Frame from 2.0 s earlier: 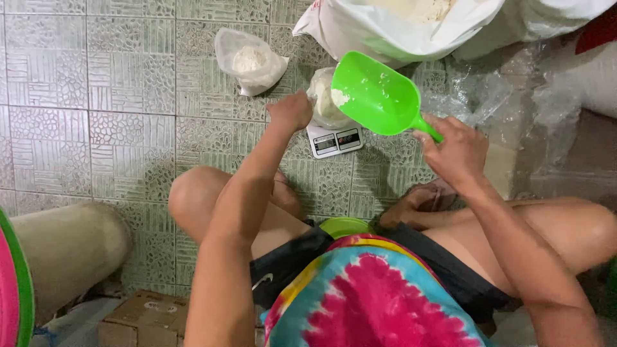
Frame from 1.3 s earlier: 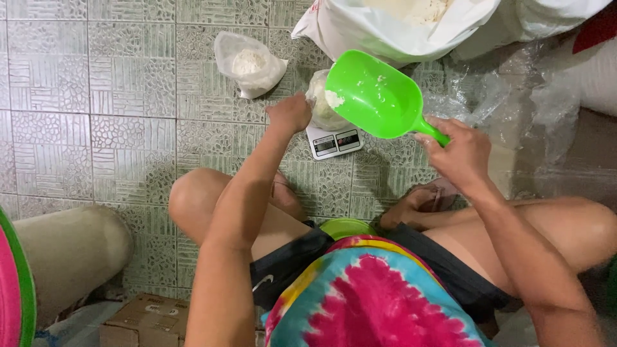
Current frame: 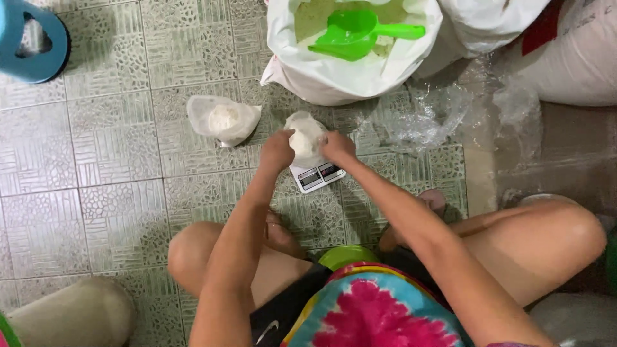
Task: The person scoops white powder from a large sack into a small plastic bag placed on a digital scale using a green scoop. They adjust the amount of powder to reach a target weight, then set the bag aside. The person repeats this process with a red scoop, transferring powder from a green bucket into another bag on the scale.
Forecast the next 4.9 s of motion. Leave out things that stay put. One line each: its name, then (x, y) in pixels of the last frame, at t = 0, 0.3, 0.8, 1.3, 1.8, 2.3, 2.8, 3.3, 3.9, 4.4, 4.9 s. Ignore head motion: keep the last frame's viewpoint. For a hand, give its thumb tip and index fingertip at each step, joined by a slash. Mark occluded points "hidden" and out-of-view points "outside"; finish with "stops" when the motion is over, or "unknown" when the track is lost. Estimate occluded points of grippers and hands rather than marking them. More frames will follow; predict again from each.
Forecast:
small clear bag of white powder: (306, 138) (336, 131) (427, 162) stops
small clear bag of white powder: (224, 120) (224, 120) (224, 120) (224, 120) (224, 120) (224, 120) (224, 120) (229, 120) (302, 146) (381, 195) (389, 201)
white digital scale: (316, 172) (316, 172) (316, 172) (313, 151) (311, 152) (356, 193) (375, 203) (377, 210) stops
left hand: (288, 143)/(293, 130) (311, 143)/(326, 113) (404, 171)/(415, 143) (308, 168)/(293, 156) (303, 156)/(285, 152) (350, 189)/(333, 193) (353, 197)/(344, 200) (211, 131)/(217, 117) (290, 160)/(292, 132) (356, 199)/(375, 187) (362, 212)/(376, 188)
right hand: (321, 139)/(327, 152) (371, 134)/(375, 143) (460, 159)/(460, 171) (384, 170)/(388, 152) (334, 153)/(339, 148) (373, 200)/(378, 200) (396, 204)/(399, 202) (402, 199)/(399, 190) (364, 185)/(356, 177) (409, 207)/(399, 193) (422, 203)/(408, 192)

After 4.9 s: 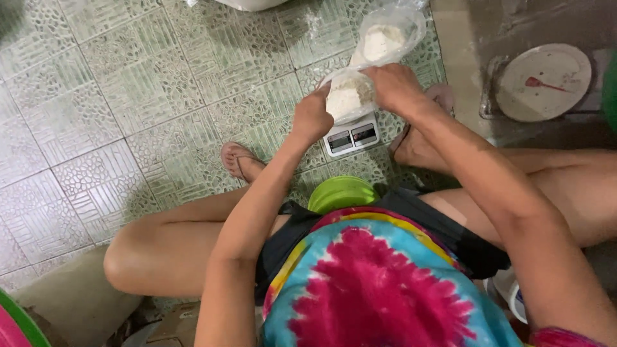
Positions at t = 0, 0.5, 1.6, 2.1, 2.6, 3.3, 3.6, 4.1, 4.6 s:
small clear bag of white powder: (348, 96) (309, 92) (239, 107) (241, 108) stops
left hand: (319, 114)/(331, 86) (287, 117)/(284, 74) (238, 125)/(216, 102) (242, 125)/(222, 103) (242, 126)/(222, 105) stops
right hand: (379, 85)/(364, 79) (368, 75)/(365, 89) (373, 153)/(359, 140) (369, 156)/(358, 142) (374, 152)/(358, 140) (376, 152)/(358, 139) (377, 137)/(383, 123) (372, 140)/(380, 129) (380, 141)/(397, 128)

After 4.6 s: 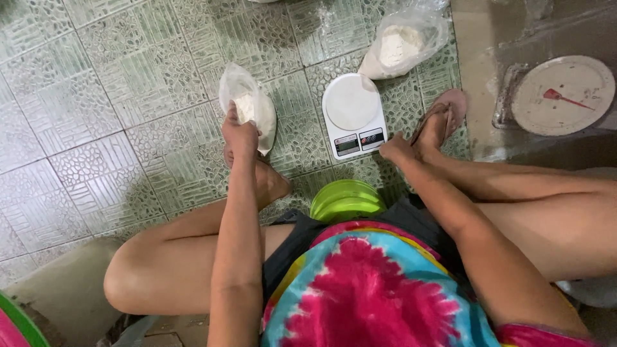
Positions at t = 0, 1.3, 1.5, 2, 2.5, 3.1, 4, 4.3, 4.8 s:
small clear bag of white powder: (249, 107) (331, 107) (353, 113) (353, 105) (354, 107) (353, 108) (353, 108) (353, 108) (356, 118)
left hand: (249, 127)/(230, 103) (310, 136)/(323, 89) (328, 128)/(342, 95) (325, 122)/(339, 83) (330, 125)/(337, 84) (293, 66)/(264, 26) (300, 91)/(281, 66) (327, 100)/(313, 73) (309, 98)/(316, 66)
right hand: (386, 144)/(404, 131) (341, 107)/(344, 110) (376, 117)/(375, 113) (379, 106)/(376, 110) (380, 105)/(378, 110) (423, 101)/(426, 75) (413, 92)/(415, 82) outside outside

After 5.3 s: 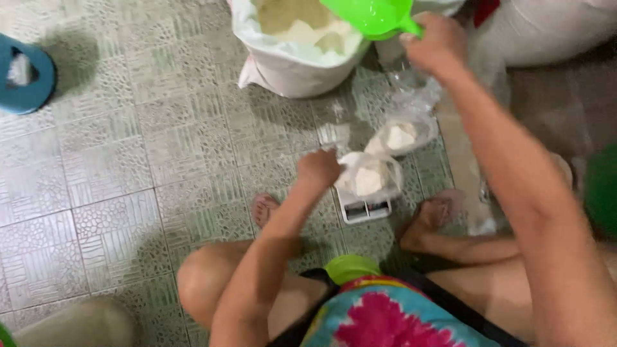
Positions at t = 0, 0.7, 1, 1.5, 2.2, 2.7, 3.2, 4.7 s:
green plastic scoop: (374, 14) (399, 185) (391, 183) (388, 183) (419, 180) stops
small clear bag of white powder: (369, 177) (355, 172) (354, 164) (356, 163) (364, 172) stops
left hand: (346, 163)/(336, 149) (351, 180)/(348, 183) (360, 177)/(356, 179) (360, 174)/(357, 176) (356, 166)/(345, 172) (363, 171)/(346, 172) (362, 170)/(348, 161) (362, 166)/(346, 163)
right hand: (404, 37)/(411, 25) (435, 197)/(439, 203) (415, 200)/(425, 203) (409, 202)/(415, 205) (462, 208)/(460, 193) (461, 209)/(458, 195) (452, 219)/(458, 206) (457, 219)/(465, 206)

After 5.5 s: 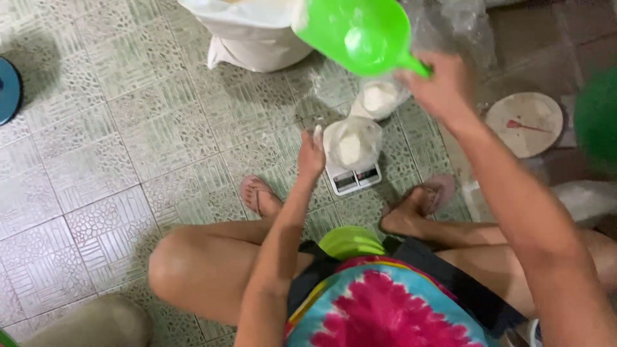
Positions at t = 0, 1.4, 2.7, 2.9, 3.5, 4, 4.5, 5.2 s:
green plastic scoop: (357, 34) outside hidden hidden hidden hidden hidden hidden
small clear bag of white powder: (378, 97) (375, 95) (351, 136) (351, 142) (352, 141) (353, 141) (353, 141) (359, 135)
small clear bag of white powder: (352, 145) (269, 131) stops
left hand: (319, 129)/(314, 131) (268, 152)/(252, 133) (327, 149)/(334, 120) (328, 155)/(335, 125) (348, 156)/(344, 122) (311, 122)/(293, 102) (307, 125)/(285, 108) (357, 145)/(355, 122)
right hand: (396, 75)/(412, 51) (389, 87)/(391, 84) (375, 132)/(373, 137) (376, 139)/(375, 143) (371, 144)/(367, 135) (400, 130)/(400, 111) (400, 132)/(399, 118) (384, 141)/(374, 110)

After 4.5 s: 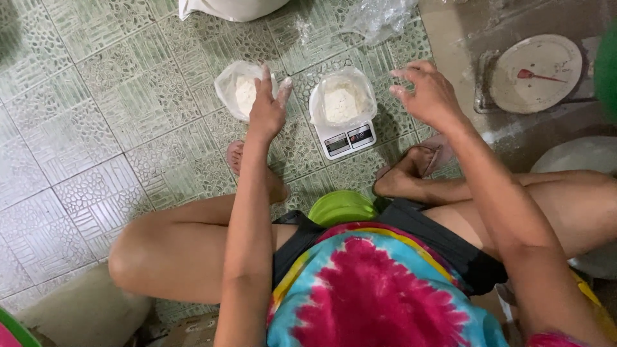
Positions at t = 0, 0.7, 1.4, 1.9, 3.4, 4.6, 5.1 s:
green plastic scoop: hidden hidden outside outside outside (391, 19) (404, 95)
left hand: (289, 84)/(264, 65) (346, 106)/(344, 79) (334, 66)/(327, 39) (324, 67)/(319, 44) (317, 88)/(311, 68) (308, 93)/(299, 82) (311, 95)/(304, 84)
right hand: (394, 89)/(394, 73) (376, 100)/(365, 64) outside outside outside (450, 55)/(467, 23) (454, 134)/(460, 108)

